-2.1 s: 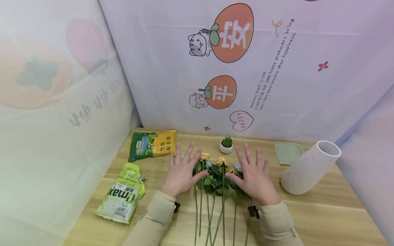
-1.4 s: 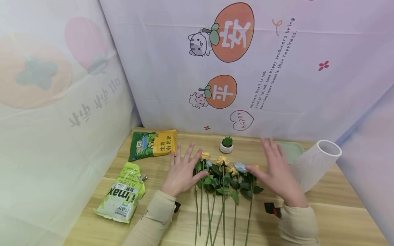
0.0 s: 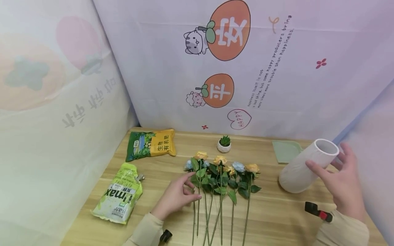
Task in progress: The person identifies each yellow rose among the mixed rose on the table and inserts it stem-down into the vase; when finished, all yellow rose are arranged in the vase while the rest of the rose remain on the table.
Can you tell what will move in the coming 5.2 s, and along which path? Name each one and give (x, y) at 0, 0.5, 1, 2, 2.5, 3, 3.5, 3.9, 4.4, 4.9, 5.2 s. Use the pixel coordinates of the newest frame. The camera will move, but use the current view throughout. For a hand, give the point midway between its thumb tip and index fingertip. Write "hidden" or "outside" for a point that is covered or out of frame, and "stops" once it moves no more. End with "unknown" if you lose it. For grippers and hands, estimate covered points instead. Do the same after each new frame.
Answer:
yellow rose with leafy stem: (199, 185) (202, 185) (202, 186) (203, 181) (206, 146) (230, 122) (256, 107) (295, 96) (320, 99) (320, 111) (323, 116)
left hand: (203, 184) (208, 193) (209, 193) (208, 185) (212, 150) (237, 127) (263, 112) (303, 102) (329, 105) (328, 116) (329, 124)
right hand: (328, 153) (319, 154) stops

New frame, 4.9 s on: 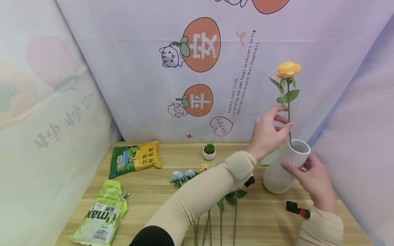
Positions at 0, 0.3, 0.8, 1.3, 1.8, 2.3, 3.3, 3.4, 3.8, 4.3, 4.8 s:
yellow rose with leafy stem: (289, 113) (292, 118) (291, 127) (292, 135) (296, 137) stops
left hand: (295, 117) (298, 124) (297, 131) (298, 140) (297, 141) (295, 141) (283, 147) (278, 149) (265, 156) (246, 165) (223, 175)

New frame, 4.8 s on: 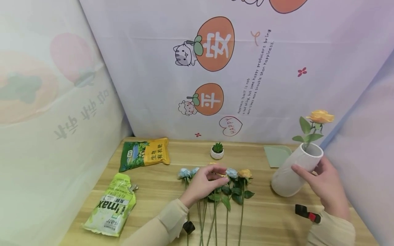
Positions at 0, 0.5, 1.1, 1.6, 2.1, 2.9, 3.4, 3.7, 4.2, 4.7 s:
yellow rose with leafy stem: (215, 198) (215, 198) (215, 198) (215, 198) (215, 197) (214, 196) (215, 192) (213, 178) (219, 152) (246, 118)
left hand: (231, 175) (219, 189) (217, 204) (217, 204) (222, 203) (221, 205) (221, 200) (220, 184) (225, 156) (252, 127)

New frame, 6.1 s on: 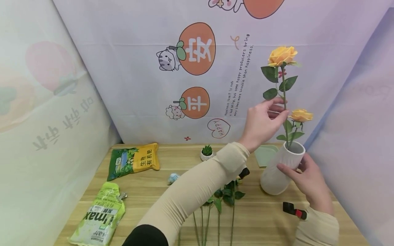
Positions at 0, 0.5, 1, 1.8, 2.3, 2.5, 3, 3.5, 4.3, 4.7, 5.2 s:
yellow rose with leafy stem: (285, 103) (285, 112) (285, 124) (284, 133) stops
left hand: (292, 108) (291, 117) (292, 128) (291, 140) (286, 143) (285, 144) (282, 146) (272, 148) (252, 162) (244, 176) (236, 190)

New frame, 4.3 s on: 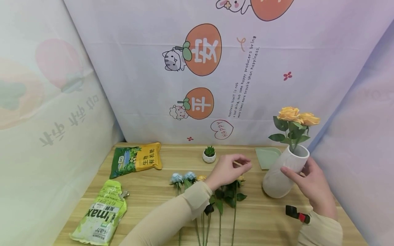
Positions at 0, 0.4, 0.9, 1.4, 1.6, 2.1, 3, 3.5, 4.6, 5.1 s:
yellow rose with leafy stem: (236, 206) (236, 206) (236, 206) (236, 206) (236, 206) (237, 205) (241, 204) (242, 203) (239, 201) (239, 192)
left hand: (255, 164) (247, 177) (238, 192) (237, 203) (238, 204) (241, 207) (246, 207) (249, 208) (243, 207) (242, 200)

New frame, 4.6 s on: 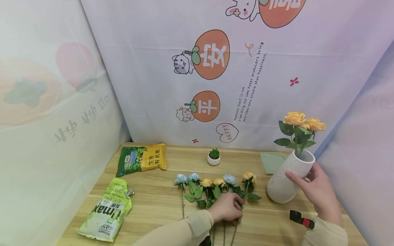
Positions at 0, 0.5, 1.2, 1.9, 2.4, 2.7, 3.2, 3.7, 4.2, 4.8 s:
yellow rose with leafy stem: (243, 204) (243, 195) (252, 171) (273, 138) (285, 125) (289, 122) (292, 114) (289, 115) (293, 128) (291, 134)
left hand: (247, 210) (246, 203) (256, 179) (274, 153) (289, 135) (294, 130) (300, 120) (296, 119) (299, 132) (298, 141)

